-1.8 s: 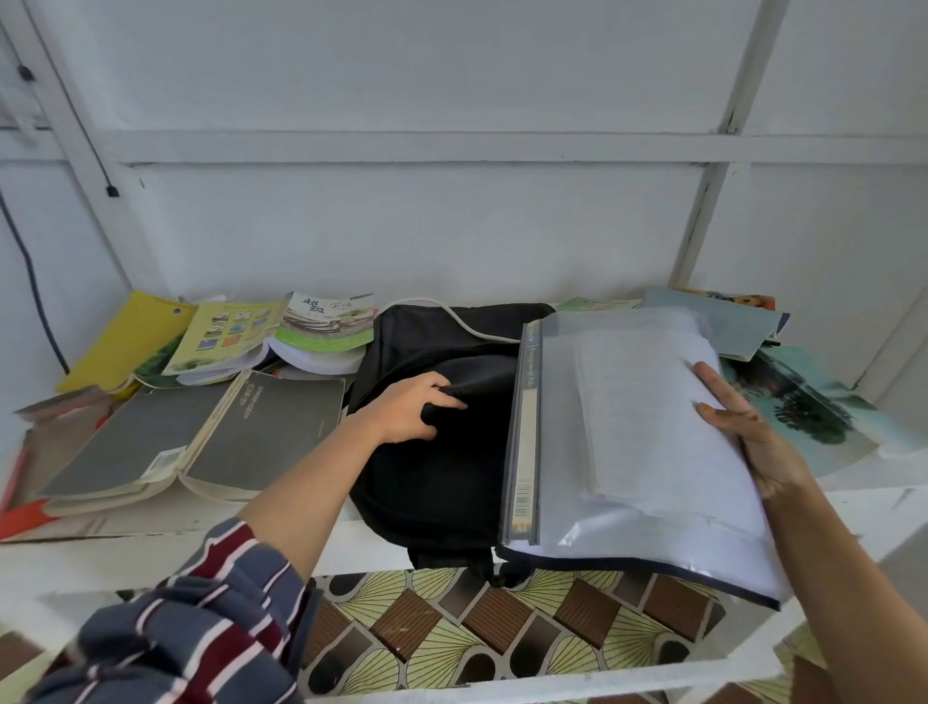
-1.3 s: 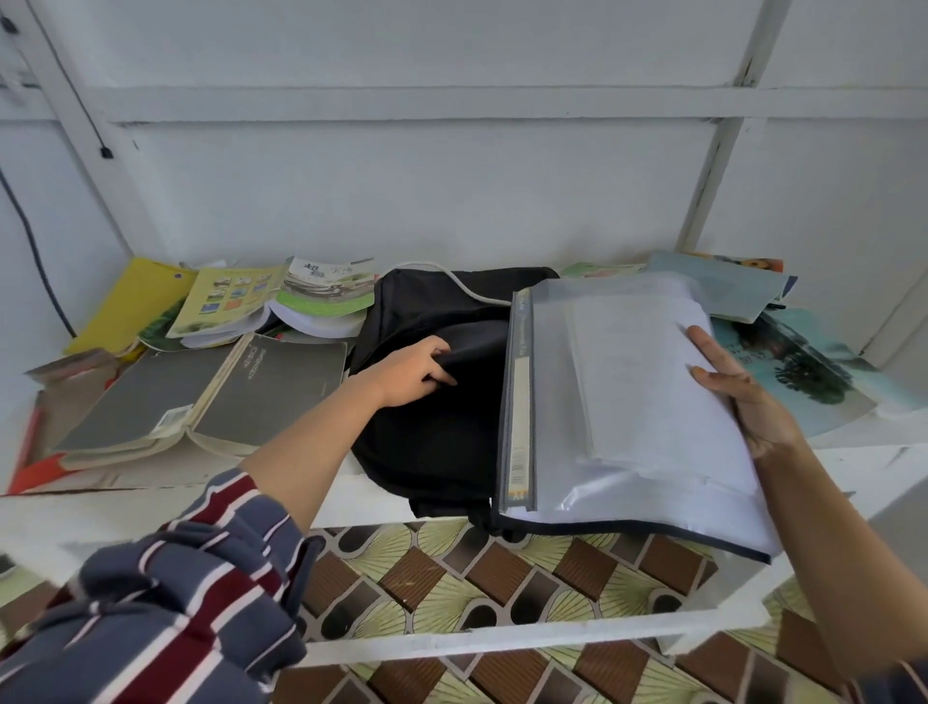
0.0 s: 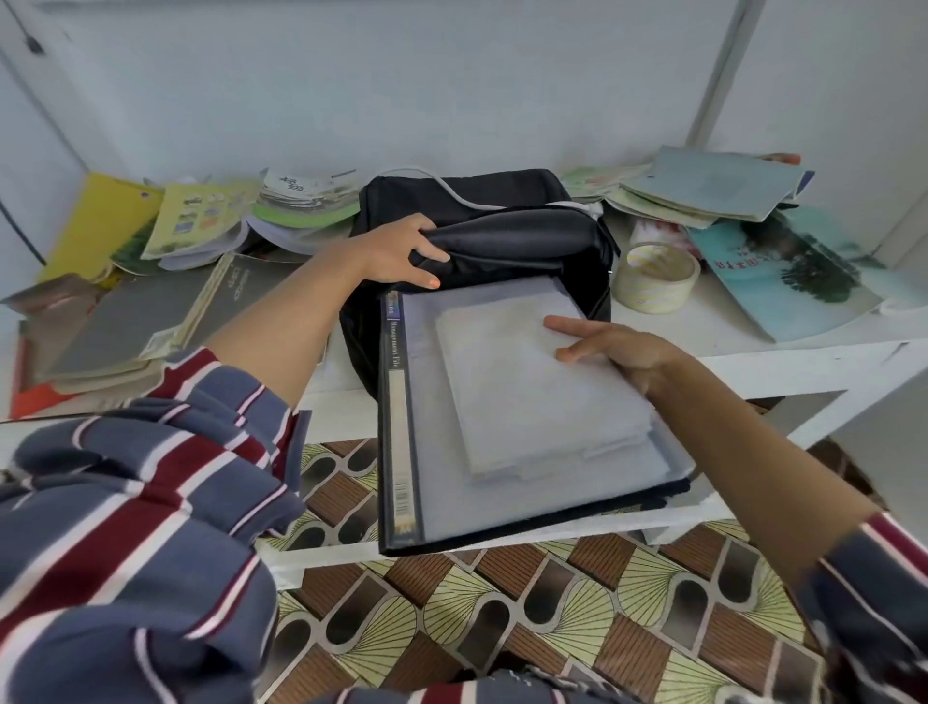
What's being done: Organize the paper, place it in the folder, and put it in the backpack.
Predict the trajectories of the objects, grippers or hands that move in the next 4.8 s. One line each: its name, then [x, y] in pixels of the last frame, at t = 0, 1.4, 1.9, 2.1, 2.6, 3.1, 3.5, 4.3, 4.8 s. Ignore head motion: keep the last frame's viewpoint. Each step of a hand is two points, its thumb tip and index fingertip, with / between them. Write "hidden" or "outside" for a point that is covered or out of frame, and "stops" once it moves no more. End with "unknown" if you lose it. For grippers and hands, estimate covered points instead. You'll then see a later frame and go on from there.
translucent document folder: [519, 411] [479, 352] [470, 341] [468, 333] [470, 320] [466, 309] [467, 307] [467, 330] [467, 330]
black backpack: [478, 269] [482, 276] [481, 281] [480, 294] [482, 298] [480, 305] [480, 310] [475, 316] [475, 316]
left hand: [436, 282]/[444, 256] [439, 284]/[448, 253] [439, 290]/[448, 257] [440, 289]/[448, 257] [440, 285]/[448, 252] [440, 285]/[448, 253] [440, 290]/[448, 259] [424, 220]/[425, 229] [262, 211]/[257, 204]
right hand: [554, 358]/[535, 322] [481, 430]/[449, 399] [480, 409]/[451, 376] [472, 387]/[451, 360] [472, 376]/[454, 352] [482, 352]/[460, 323] [488, 331]/[464, 315] [480, 229]/[465, 198] [341, 197]/[326, 168]

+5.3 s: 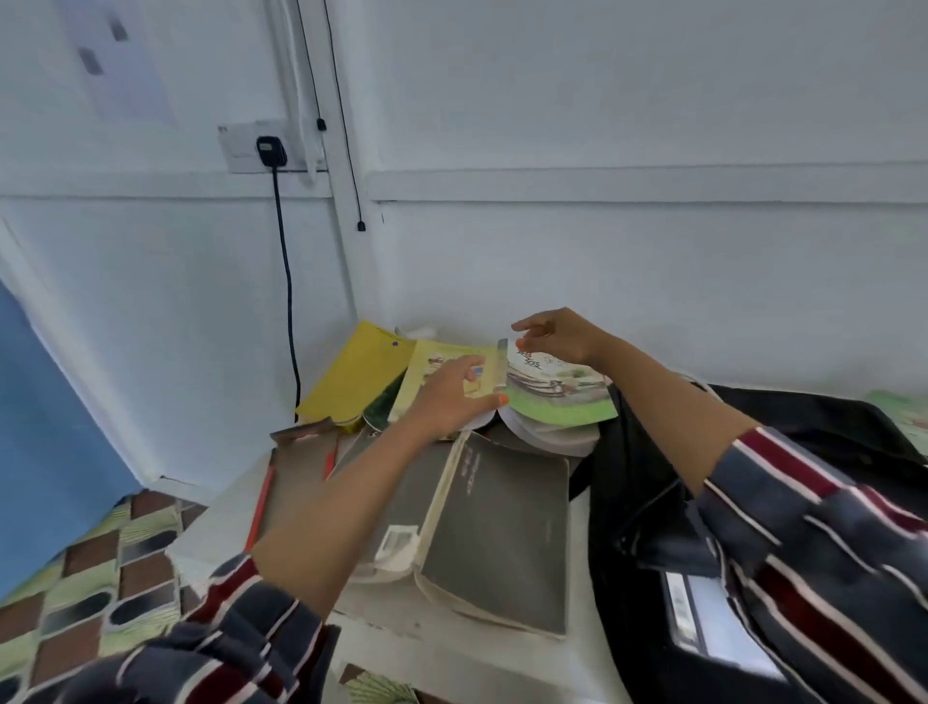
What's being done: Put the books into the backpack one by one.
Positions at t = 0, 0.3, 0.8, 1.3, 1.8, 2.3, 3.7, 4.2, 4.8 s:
black backpack: [725, 559] [725, 559] [725, 559] [725, 559] [725, 559] [725, 559] [725, 559] [725, 559] [709, 524]
thick green, white and yellow book: [503, 385] [503, 385] [503, 385] [506, 376] [520, 353] [506, 307] outside outside outside
left hand: [506, 393]/[485, 358] [513, 410]/[492, 358] [502, 424]/[513, 370] [491, 415]/[512, 370] [494, 390]/[513, 340] [442, 276]/[455, 245] [763, 583]/[726, 520] [794, 598]/[821, 623] [795, 547]/[830, 515]
right hand: [517, 346]/[513, 331] [506, 340]/[503, 333] [504, 345]/[497, 339] [507, 328]/[497, 321] [517, 291]/[502, 281] [549, 210]/[545, 216] outside unknown

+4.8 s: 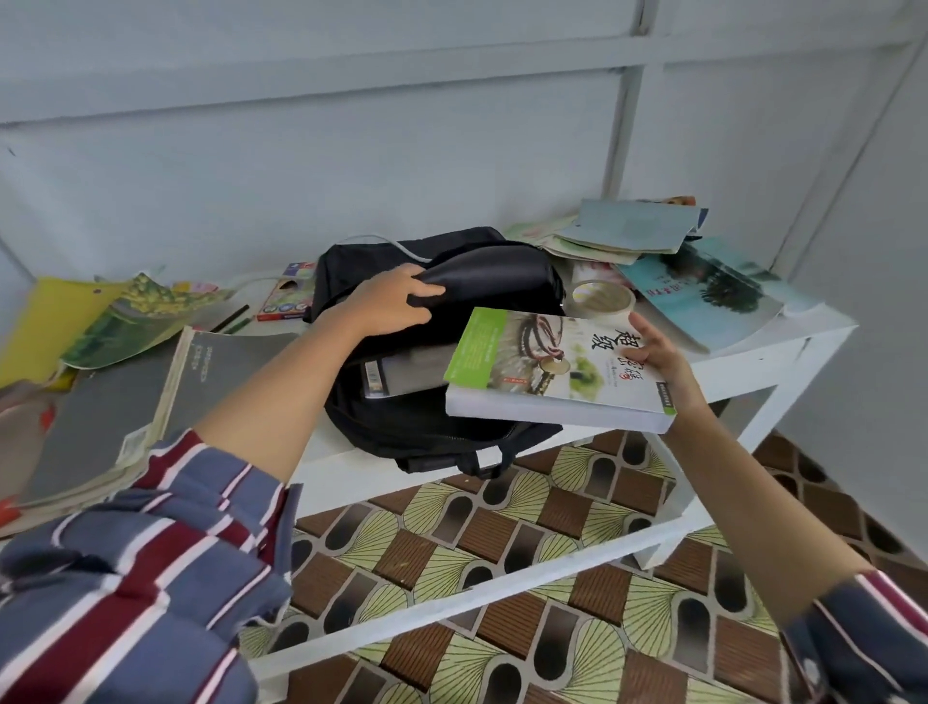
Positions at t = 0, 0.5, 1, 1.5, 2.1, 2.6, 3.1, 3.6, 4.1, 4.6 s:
black backpack: [439, 348] [440, 348] [439, 346] [444, 349] [443, 352] [487, 315] stops
thick green, white and yellow book: [558, 366] [489, 316] [458, 317] [454, 303] [440, 324] stops
yellow book with tulip cover: [109, 322] [109, 322] [109, 322] [109, 322] [109, 322] [109, 322] [109, 322] [113, 321] [126, 317] [81, 276]
left hand: [426, 313]/[444, 289] [429, 288]/[442, 263] [426, 287]/[436, 254] [426, 289]/[434, 257] [426, 340]/[444, 321] [202, 363]/[204, 354] [30, 355]/[13, 337] [88, 338]/[78, 316] [73, 334]/[80, 299] outside/[32, 258]
right hand: [622, 353]/[626, 315] [513, 327]/[521, 311] [484, 374]/[473, 340] [477, 336]/[464, 318] [460, 346]/[453, 329] [257, 318]/[243, 302] [117, 294]/[110, 277] [151, 284]/[123, 275] [143, 273]/[122, 264] [105, 201]/[79, 192]

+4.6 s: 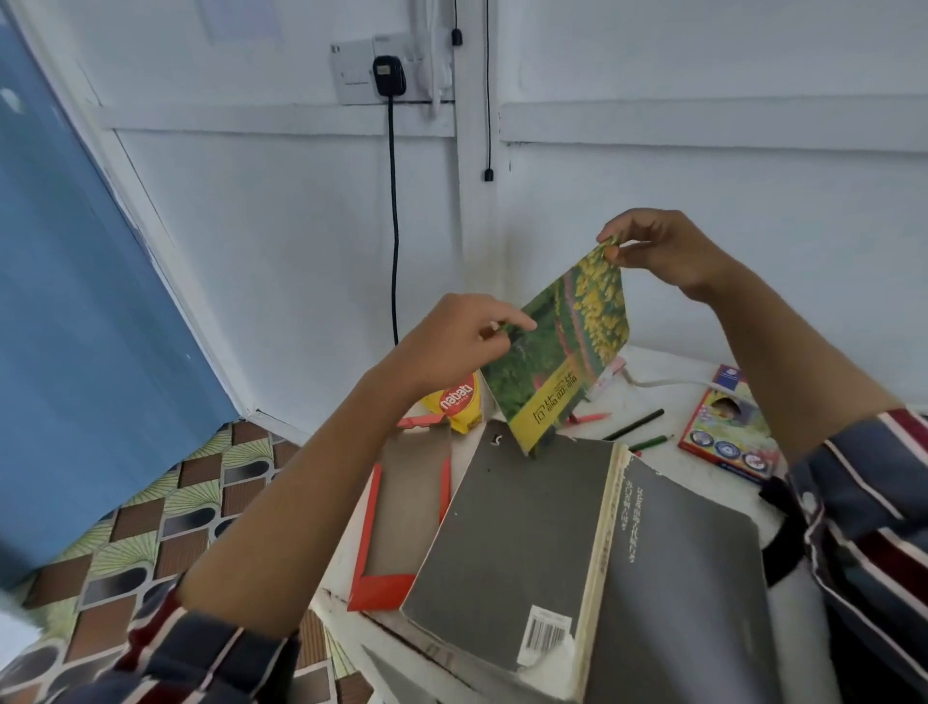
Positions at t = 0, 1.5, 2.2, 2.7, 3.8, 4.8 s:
black backpack: [856, 624] [856, 624] outside outside outside outside
yellow book with tulip cover: [558, 348] hidden outside outside outside outside
left hand: [501, 332]/[535, 321] outside outside outside outside outside

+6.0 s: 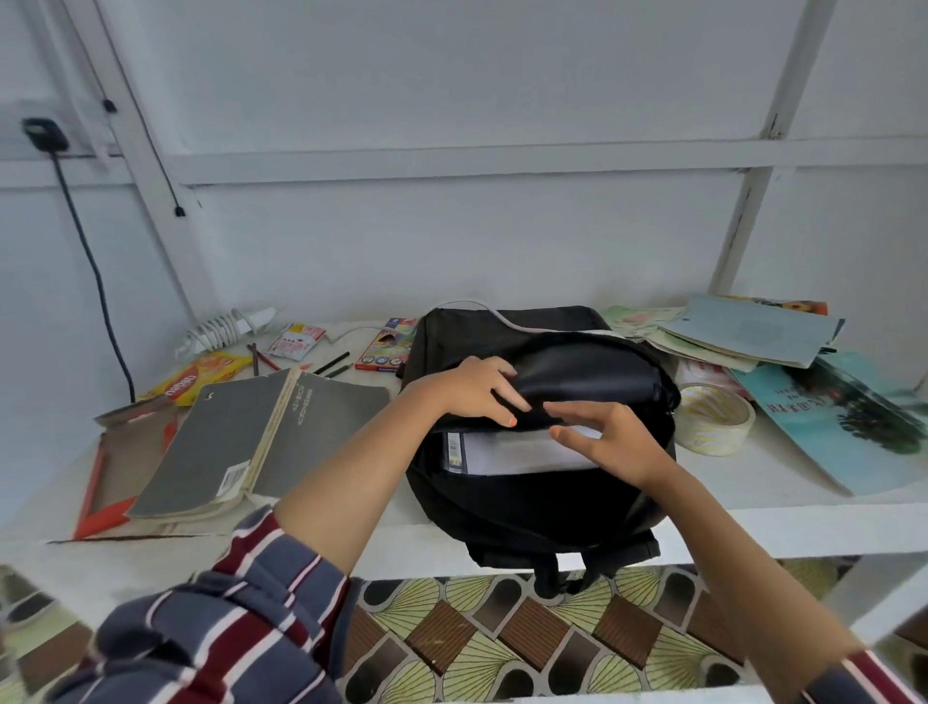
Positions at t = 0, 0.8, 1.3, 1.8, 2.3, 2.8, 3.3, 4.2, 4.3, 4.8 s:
black backpack: [536, 435] [398, 402] stops
gray paperback book: [265, 440] [265, 440] [265, 440] [266, 437] [264, 428] [236, 405] [226, 334] [503, 450] [554, 473] [641, 502]
left hand: [513, 418]/[528, 406] [250, 449]/[244, 416] [271, 466]/[249, 426] [258, 462]/[255, 419] [219, 448]/[248, 414] [191, 419]/[230, 394] [146, 359]/[129, 316] [423, 413]/[434, 376] [443, 409]/[446, 373] [497, 425]/[527, 427]
right hand: [548, 433]/[540, 407] [298, 428]/[284, 400] [308, 391]/[280, 371] [302, 388]/[274, 372] [282, 360]/[270, 347] [284, 323]/[268, 308] [294, 248]/[294, 226] [567, 432]/[552, 400] [613, 450]/[599, 417] [698, 474]/[680, 443]

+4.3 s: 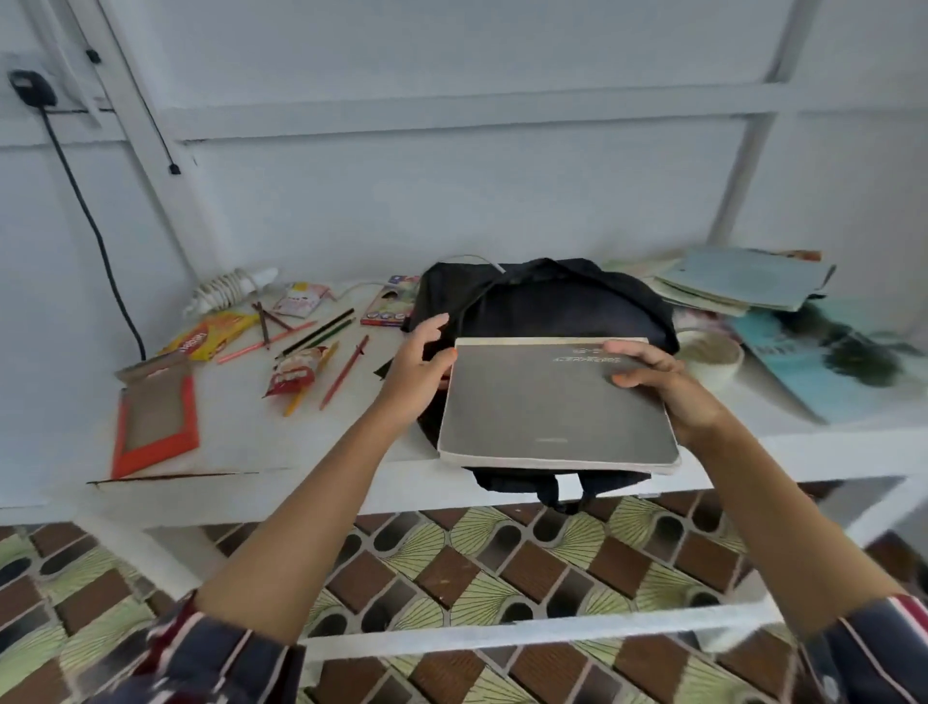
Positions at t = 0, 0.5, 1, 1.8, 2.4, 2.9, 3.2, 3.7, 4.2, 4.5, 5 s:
gray paperback book: [557, 404] [635, 432] [607, 363] [580, 340] [570, 328] [561, 322] [564, 325] [560, 323] hidden hidden hidden
left hand: [451, 352]/[453, 319] [501, 370]/[529, 371] [523, 298]/[534, 283] [527, 301]/[535, 279] [522, 318]/[532, 280] [522, 316]/[531, 280] [521, 317]/[531, 282] [519, 322]/[530, 289] [554, 298]/[520, 332] [640, 233]/[627, 251] [742, 239]/[745, 237]
right hand: [611, 386]/[598, 354] [689, 407]/[674, 378] [674, 369]/[685, 346] [584, 390]/[580, 346] [574, 363]/[570, 342] [562, 341]/[554, 332] [558, 363]/[554, 345] [549, 358]/[547, 332] [593, 399]/[579, 379] [711, 346]/[695, 328] [851, 278]/[845, 264]

